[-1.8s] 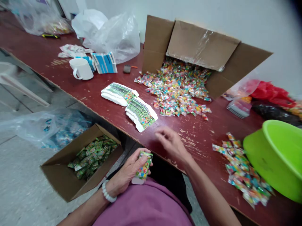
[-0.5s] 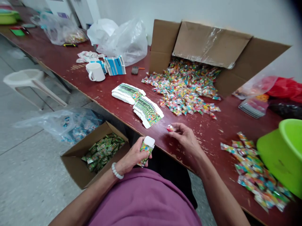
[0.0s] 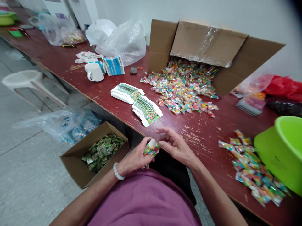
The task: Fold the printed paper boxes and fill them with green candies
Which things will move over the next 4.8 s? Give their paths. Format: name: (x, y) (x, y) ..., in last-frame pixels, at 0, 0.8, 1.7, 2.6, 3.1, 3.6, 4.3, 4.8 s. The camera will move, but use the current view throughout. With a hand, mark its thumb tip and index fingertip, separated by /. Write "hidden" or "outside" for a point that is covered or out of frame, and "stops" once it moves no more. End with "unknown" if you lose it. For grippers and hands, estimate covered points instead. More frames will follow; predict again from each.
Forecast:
green printed paper box: (151, 150) (147, 154) (141, 156) hidden hidden hidden hidden hidden
green printed paper box: (152, 117) (152, 117) (152, 117) (152, 118) (149, 118) (144, 152) (150, 145) (149, 148)
left hand: (153, 157)/(156, 142) (152, 143)/(156, 141) (147, 139)/(155, 138) (114, 133)/(113, 129) (126, 128)/(125, 122) (144, 158)/(157, 156) (154, 146)/(150, 134) (152, 145)/(149, 136)
right hand: (159, 143)/(157, 131) (151, 146)/(150, 140) (146, 152)/(146, 149) (152, 119)/(163, 115) (159, 115)/(162, 118) (153, 135)/(155, 134) (155, 135)/(156, 130) (156, 137)/(156, 138)

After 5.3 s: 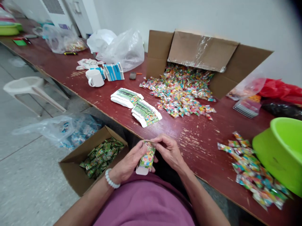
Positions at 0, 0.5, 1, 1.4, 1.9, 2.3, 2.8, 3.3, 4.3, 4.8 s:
green printed paper box: (147, 157) (147, 156) (149, 155) (147, 155) (144, 157) (123, 173) (143, 158) (143, 156) (145, 159) (143, 155)
wrapped candy: hidden hidden hidden hidden hidden (175, 117) (152, 139) hidden hidden hidden
left hand: (148, 145)/(150, 144) (146, 142)/(152, 137) (150, 141)/(155, 137) (148, 140)/(155, 137) (148, 147)/(149, 144) (127, 174)/(131, 166) (148, 156)/(150, 148) (145, 143)/(150, 138) (143, 137)/(156, 141) (143, 137)/(149, 135)
right hand: (152, 144)/(150, 144) (150, 141)/(152, 143) (154, 143)/(155, 145) (154, 146)/(151, 147) (165, 122)/(165, 116) (174, 121)/(172, 118) (154, 139)/(153, 134) (157, 146)/(153, 141) (148, 147)/(150, 150) (141, 165)/(143, 141)

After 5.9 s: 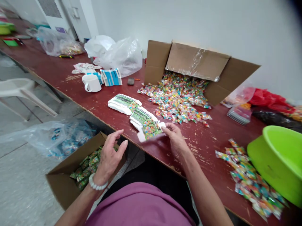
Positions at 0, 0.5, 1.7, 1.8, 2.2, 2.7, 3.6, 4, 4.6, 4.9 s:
green printed paper box: (151, 131) (155, 169) (158, 182) (158, 182) (156, 167) (159, 159) (154, 171) (153, 171) (155, 169) (152, 167)
left hand: (126, 141)/(123, 131) (154, 177)/(166, 173) (166, 176)/(165, 182) (170, 185)/(162, 191) (166, 168)/(163, 171) (158, 161)/(149, 145) (155, 159)/(149, 146) (152, 151)/(158, 158) (153, 151)/(159, 150) (149, 148)/(155, 145)
right hand: (161, 126)/(162, 128) (160, 148)/(158, 146) (162, 169)/(164, 170) (162, 174)/(164, 171) (162, 157)/(163, 163) (161, 156)/(164, 143) (160, 155)/(159, 156) (157, 157)/(156, 155) (163, 155)/(161, 153) (158, 157)/(161, 153)

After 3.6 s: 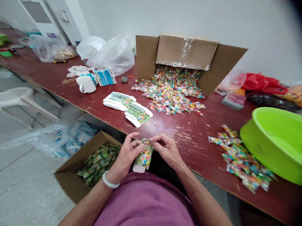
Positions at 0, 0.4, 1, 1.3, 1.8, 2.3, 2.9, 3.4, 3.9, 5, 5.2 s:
green printed paper box: (144, 156) (144, 155) (145, 154) (142, 153) (144, 155) (141, 157) (143, 155) (141, 156) (141, 156) (127, 159) (140, 155)
wrapped candy: hidden hidden hidden hidden hidden hidden hidden hidden hidden (169, 119) (168, 125)
left hand: (145, 146)/(142, 136) (143, 140)/(151, 146) (144, 140)/(151, 140) (140, 138)/(148, 135) (142, 140)/(150, 138) (142, 139)/(151, 140) (144, 139)/(153, 144) (141, 139)/(152, 144) (142, 138)/(151, 150) (131, 159)/(132, 154) (145, 155)/(146, 148)
right hand: (151, 142)/(150, 144) (147, 144)/(148, 143) (151, 141)/(151, 140) (148, 143)/(152, 141) (149, 144)/(150, 137) (148, 147)/(147, 148) (147, 142)/(147, 144) (148, 146)/(147, 149) (147, 149)/(143, 151) (174, 121)/(171, 120) (172, 123)/(169, 123)

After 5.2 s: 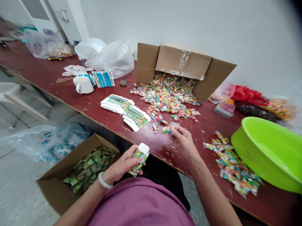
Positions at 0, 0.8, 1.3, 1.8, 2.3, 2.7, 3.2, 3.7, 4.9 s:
green printed paper box: (138, 160) (143, 163) (142, 164) (140, 165) (140, 163) (138, 163) (110, 162) hidden hidden
left hand: (144, 160)/(145, 153) (146, 150)/(152, 153) (146, 151)/(152, 152) (140, 144)/(148, 152) (138, 143)/(150, 150) (140, 145)/(144, 145) (112, 149)/(114, 147) (139, 130)/(138, 120) (139, 132)/(135, 118)
right hand: (171, 128)/(168, 128) (149, 154)/(149, 146) (148, 154)/(145, 149) (145, 153)/(143, 153) (143, 152)/(143, 154) (134, 178)/(139, 150) (135, 157)/(140, 135) (140, 125)/(146, 117) (153, 123)/(155, 125)

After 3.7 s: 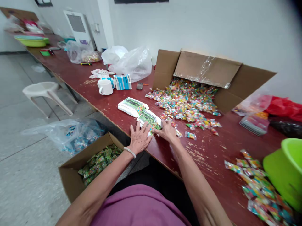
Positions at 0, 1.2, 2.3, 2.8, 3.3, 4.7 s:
green printed paper box: (155, 127) (157, 132) (166, 172) (163, 178) (159, 167) (161, 168)
left hand: (152, 136)/(152, 125) (152, 137)/(149, 122) (166, 175)/(177, 176) (171, 186)/(170, 189) (172, 174)/(168, 175) (162, 158)/(162, 154)
right hand: (153, 130)/(160, 123) (168, 130)/(169, 132) (171, 158)/(177, 144) (168, 171)/(173, 174) (165, 163)/(168, 154) (167, 154)/(169, 158)

